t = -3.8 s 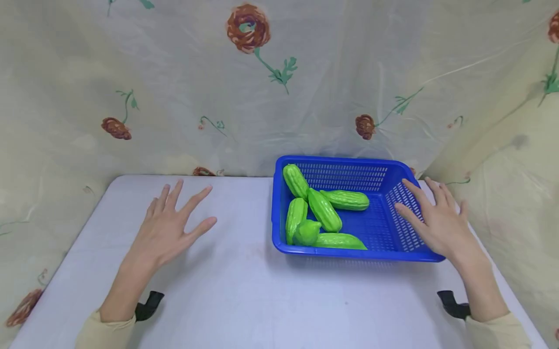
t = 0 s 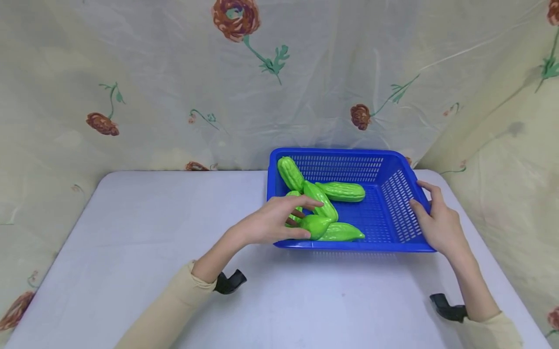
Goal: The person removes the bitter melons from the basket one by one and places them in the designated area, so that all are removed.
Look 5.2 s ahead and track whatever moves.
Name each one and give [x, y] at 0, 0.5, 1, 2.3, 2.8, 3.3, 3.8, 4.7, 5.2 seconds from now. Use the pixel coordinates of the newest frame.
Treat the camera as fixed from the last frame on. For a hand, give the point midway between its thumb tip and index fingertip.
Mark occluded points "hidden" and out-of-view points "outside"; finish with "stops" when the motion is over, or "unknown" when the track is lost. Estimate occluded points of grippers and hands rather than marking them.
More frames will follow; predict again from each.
green bitter melon: [314, 227] [318, 227] [318, 214] [252, 176] [247, 188] [246, 192] [256, 191] stops
left hand: [320, 218] [321, 222] [320, 208] [250, 168] [248, 178] [249, 181] [248, 180] [250, 170] [266, 167]

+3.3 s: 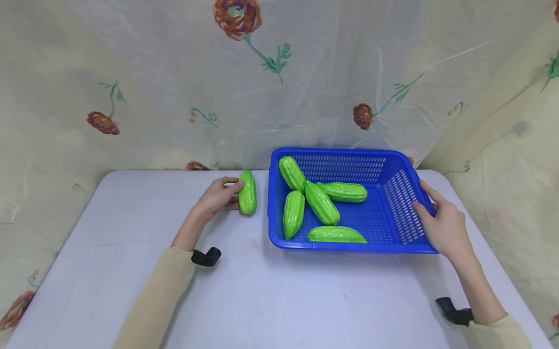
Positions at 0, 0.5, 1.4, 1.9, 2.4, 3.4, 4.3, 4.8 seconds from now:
left hand: [250, 181] [249, 180] [252, 169] [268, 167] [297, 174] [339, 188] [354, 198] [353, 210]

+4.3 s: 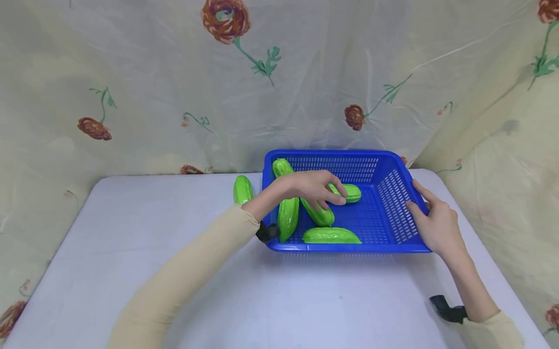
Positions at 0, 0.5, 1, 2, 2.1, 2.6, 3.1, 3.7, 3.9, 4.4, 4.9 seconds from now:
green bitter melon: [331, 236] [331, 236] [331, 236] [323, 237] [323, 236] [324, 233] [333, 224] [316, 209] [302, 200] [237, 193] [208, 188]
left hand: [347, 199] [347, 211] [343, 222] [335, 226] [334, 227] [336, 224] [343, 213] [321, 196] [303, 187] [239, 184] [214, 180]

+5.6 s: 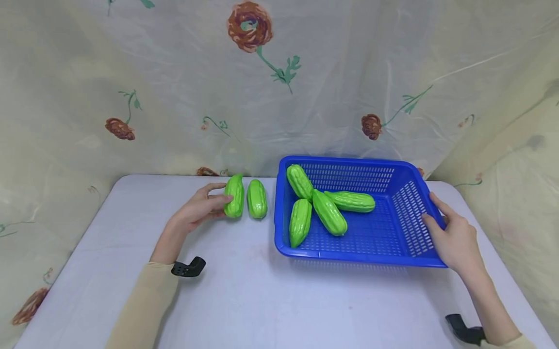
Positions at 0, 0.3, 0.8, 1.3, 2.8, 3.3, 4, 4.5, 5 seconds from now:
left hand: [239, 190] [241, 192] [243, 194] [242, 194] [253, 178] [283, 181] [315, 180] [325, 182] [335, 182]

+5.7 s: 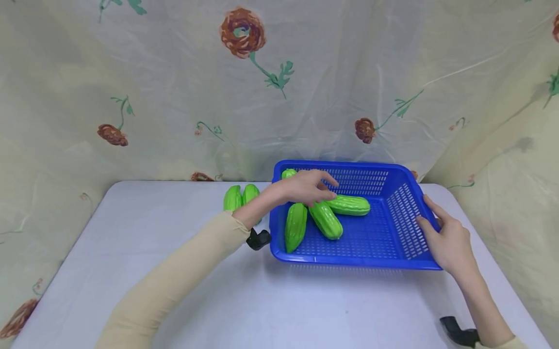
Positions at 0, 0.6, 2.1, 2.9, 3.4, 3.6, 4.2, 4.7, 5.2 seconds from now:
green bitter melon: [325, 218] [325, 218] [321, 233] [324, 235] [328, 232] [331, 225] [333, 213] [321, 192] [301, 182]
left hand: [339, 190] [341, 195] [339, 217] [331, 231] [333, 225] [337, 218] [337, 206] [321, 187] [297, 179]

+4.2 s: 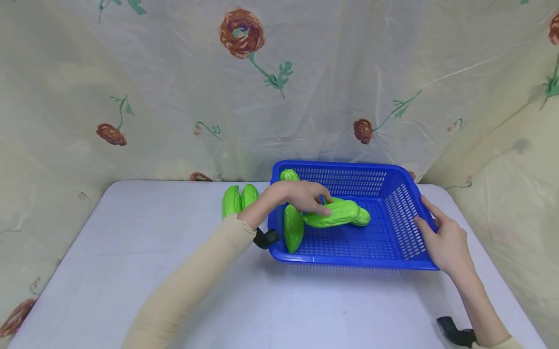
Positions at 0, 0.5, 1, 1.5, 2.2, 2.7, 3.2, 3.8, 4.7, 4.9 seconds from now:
green bitter melon: [331, 213] [319, 192] [299, 182] [282, 180] [249, 182] [231, 178] [216, 181] [211, 193] [210, 201] [211, 203]
left hand: [335, 206] [320, 187] [296, 179] [280, 179] [250, 180] [233, 176] [222, 180] [216, 188] [216, 196] [216, 197]

